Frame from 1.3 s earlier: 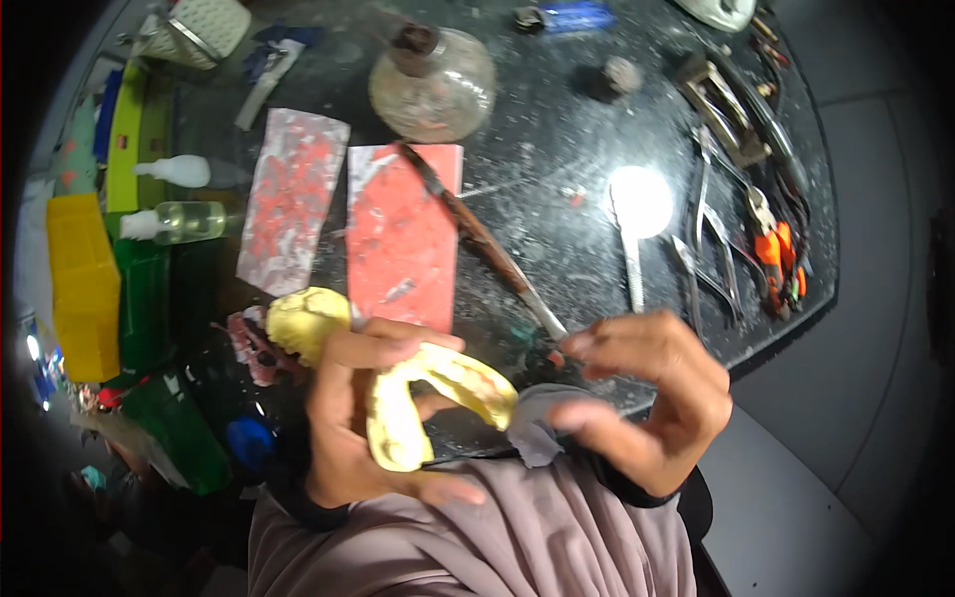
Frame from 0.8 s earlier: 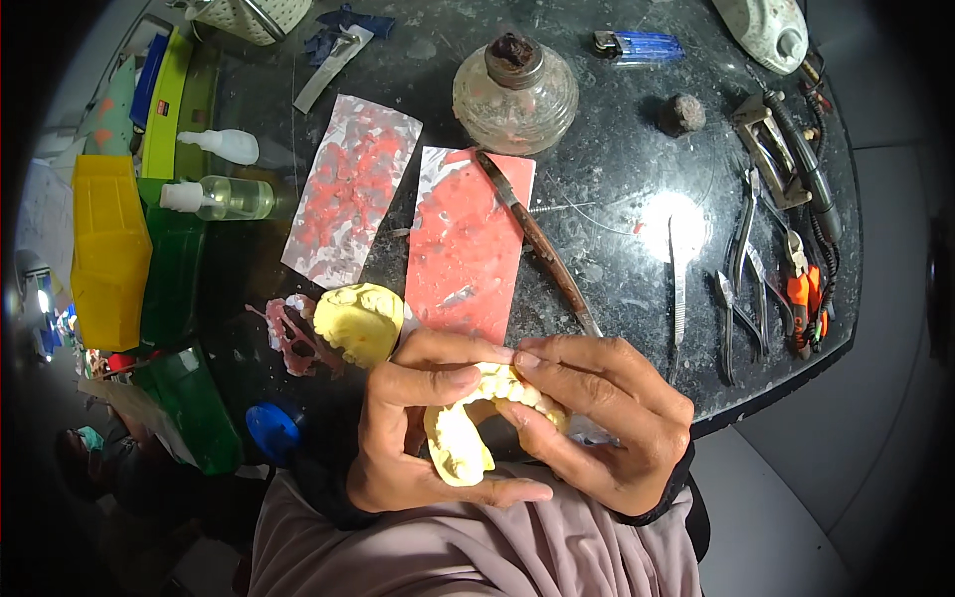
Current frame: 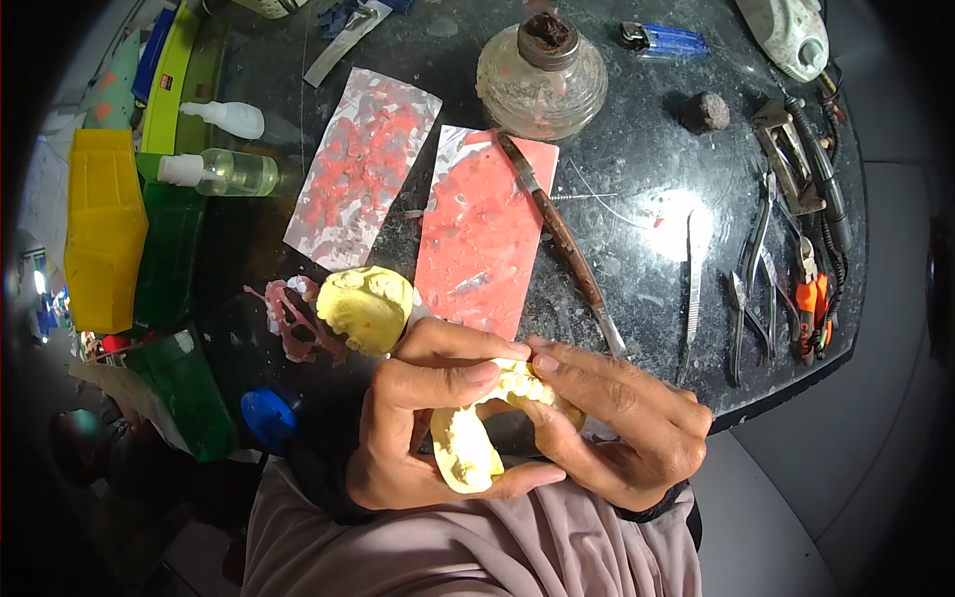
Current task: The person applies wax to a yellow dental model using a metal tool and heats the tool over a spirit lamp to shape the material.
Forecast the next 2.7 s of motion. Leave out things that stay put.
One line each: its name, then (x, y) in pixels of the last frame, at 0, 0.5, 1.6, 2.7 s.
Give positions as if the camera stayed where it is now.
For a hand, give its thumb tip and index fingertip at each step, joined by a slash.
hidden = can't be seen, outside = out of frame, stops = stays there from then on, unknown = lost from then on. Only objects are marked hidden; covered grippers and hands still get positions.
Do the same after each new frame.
yellow horseshoe-shaped dental model: (489, 403) (485, 396) (485, 385) (478, 344)
left hand: (551, 477)/(492, 375) (549, 459)/(491, 372) (547, 454)/(496, 355) (520, 403)/(482, 320)
right hand: (546, 404)/(551, 356) (531, 389)/(548, 352) (525, 390)/(555, 344) (644, 446)/(661, 411)

